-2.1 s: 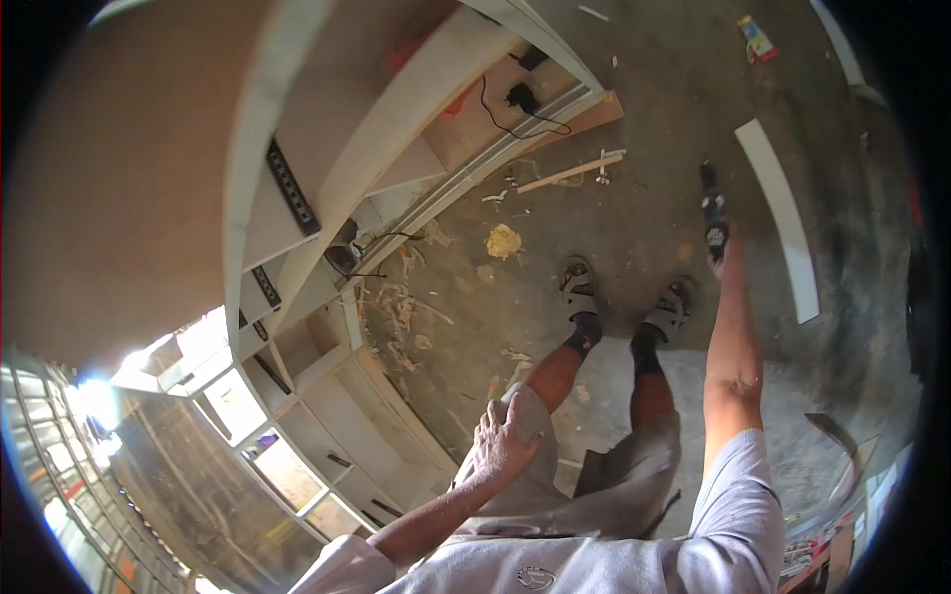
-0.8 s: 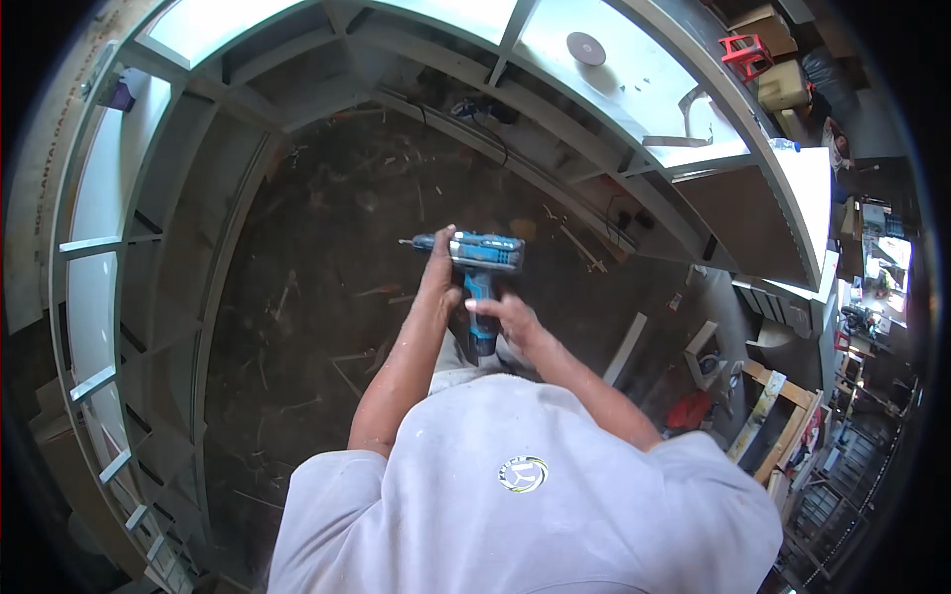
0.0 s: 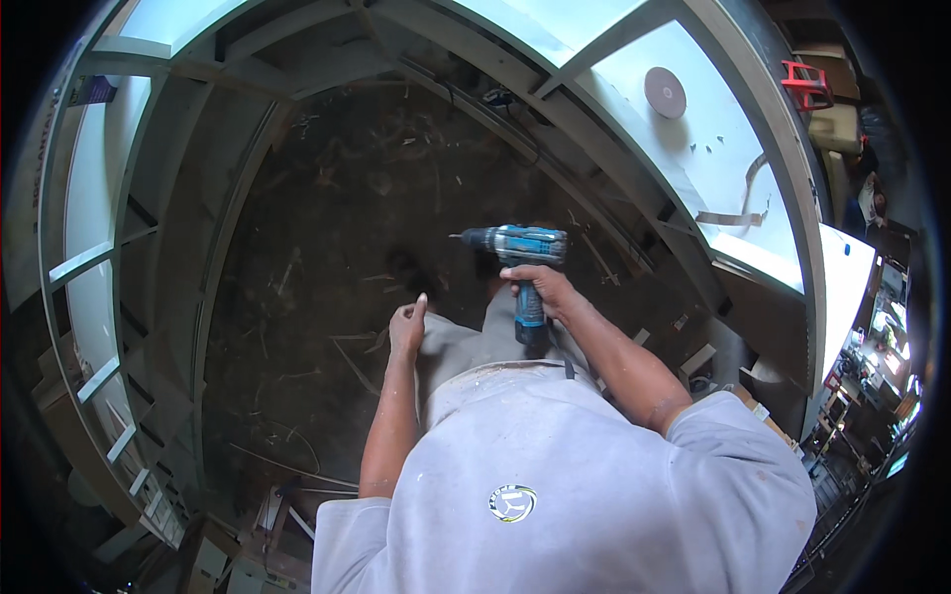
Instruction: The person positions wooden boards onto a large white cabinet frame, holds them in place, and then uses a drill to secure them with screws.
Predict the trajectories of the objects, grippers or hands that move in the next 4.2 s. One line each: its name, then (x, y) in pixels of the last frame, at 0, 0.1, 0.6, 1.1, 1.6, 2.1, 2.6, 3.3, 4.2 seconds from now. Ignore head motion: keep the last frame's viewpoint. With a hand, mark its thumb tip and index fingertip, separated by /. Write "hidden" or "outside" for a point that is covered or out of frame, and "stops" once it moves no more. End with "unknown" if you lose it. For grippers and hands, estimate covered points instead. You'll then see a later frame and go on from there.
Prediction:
blue and black cordless drill: (525, 257) (534, 253) (498, 275) (425, 268) (451, 269) (423, 267) (296, 356) (294, 386) (279, 334)
left hand: (422, 294)/(418, 306) (414, 307)/(406, 317) (386, 321)/(379, 326) (346, 331)/(347, 344) (349, 332)/(357, 341) (304, 344)/(315, 354) (212, 352)/(212, 354) (222, 287)/(223, 275) (358, 125)/(359, 119)
right hand: (507, 273)/(507, 268) (514, 267)/(511, 263) (481, 282)/(485, 281) (406, 285)/(413, 279) (442, 288)/(445, 284) (425, 295)/(423, 284) (284, 373)/(295, 363) (285, 377)/(292, 372) (268, 327)/(271, 327)

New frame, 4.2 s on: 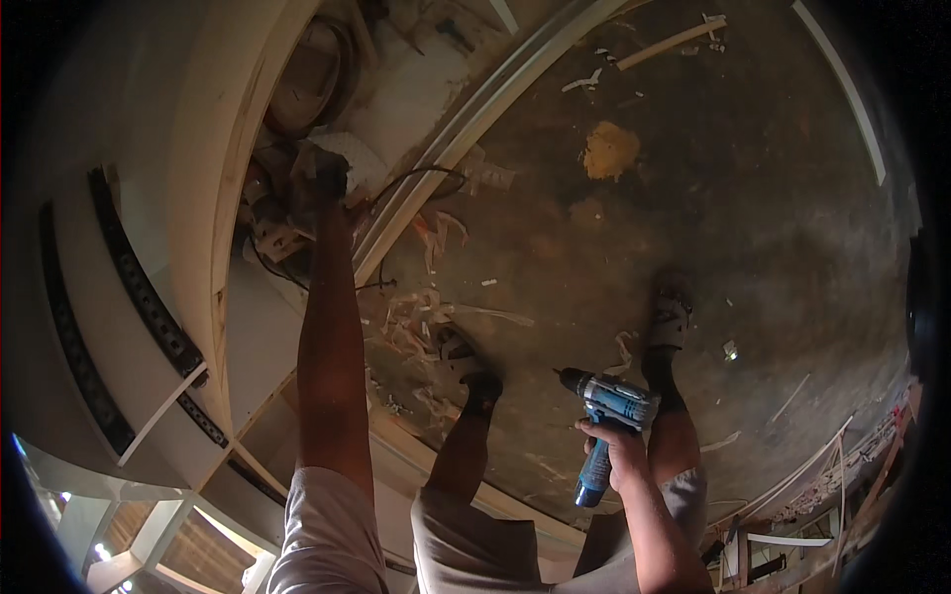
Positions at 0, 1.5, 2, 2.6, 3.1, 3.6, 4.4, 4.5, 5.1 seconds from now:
blue and black cordless drill: (611, 413) (622, 401) (615, 394) (624, 547) hidden hidden outside outside outside
long metal screw: hidden hidden hidden (343, 498) outside outside outside outside outside
left hand: (339, 184)/(341, 184) (343, 148)/(337, 137) (324, 162)/(310, 156) (322, 494)/(330, 495) outside outside outside outside outside
right hand: (586, 428)/(593, 419) (594, 420)/(602, 413) (588, 415)/(598, 402) (594, 571)/(590, 544) unknown

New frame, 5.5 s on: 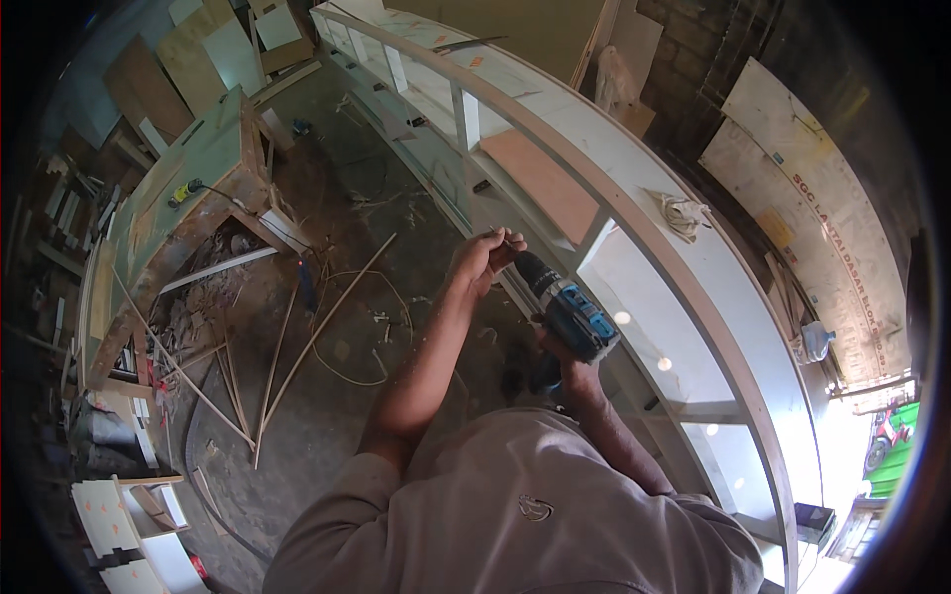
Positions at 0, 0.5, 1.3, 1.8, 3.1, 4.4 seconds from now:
blue and black cordless drill: (569, 319) (526, 207) (517, 158) stops
left hand: (499, 228)/(507, 231) (475, 151)/(481, 154) (485, 114)/(490, 117) (482, 110)/(488, 112) stops
right hand: (541, 335)/(546, 318) (505, 223)/(510, 215) (497, 160)/(504, 157) stops

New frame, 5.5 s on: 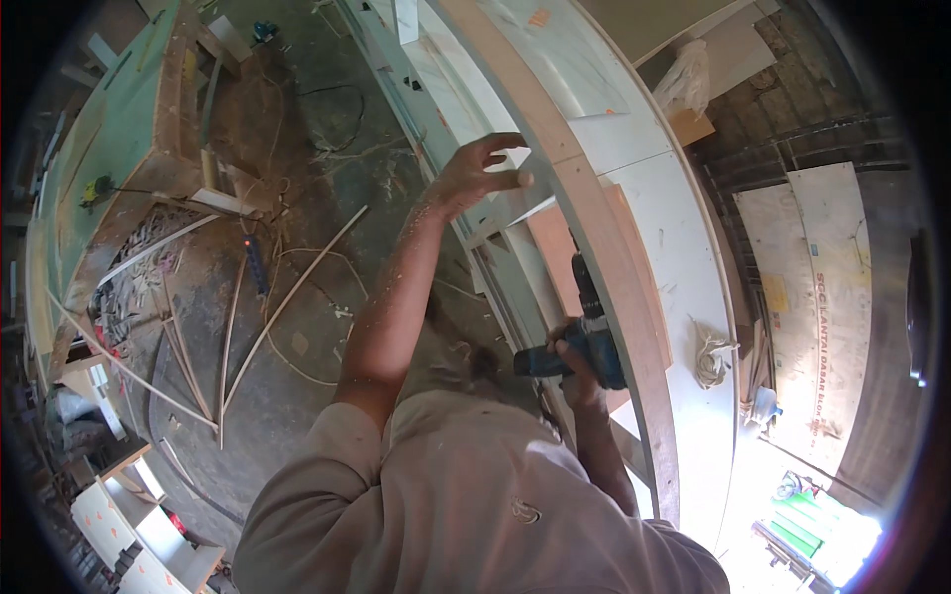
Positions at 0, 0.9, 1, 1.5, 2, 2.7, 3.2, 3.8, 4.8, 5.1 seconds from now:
blue and black cordless drill: (590, 345) (592, 348) (589, 349) (590, 349) (595, 342) (597, 343) (595, 341) (594, 333) (591, 321) (591, 318)
left hand: (534, 180)/(525, 139) (547, 190)/(556, 159) (554, 207)/(561, 165) (559, 209)/(560, 155) (561, 223)/(559, 140) (559, 191)/(553, 140) (554, 193)/(552, 145) (555, 194)/(551, 138) stops
right hand: (561, 348)/(569, 327) (558, 349)/(566, 325) (558, 351)/(565, 324) (556, 352)/(557, 319) (562, 346)/(561, 319) (562, 347)/(561, 331) (560, 347)/(560, 332) (557, 341)/(558, 326) (553, 330)/(554, 316) (553, 326)/(554, 313)

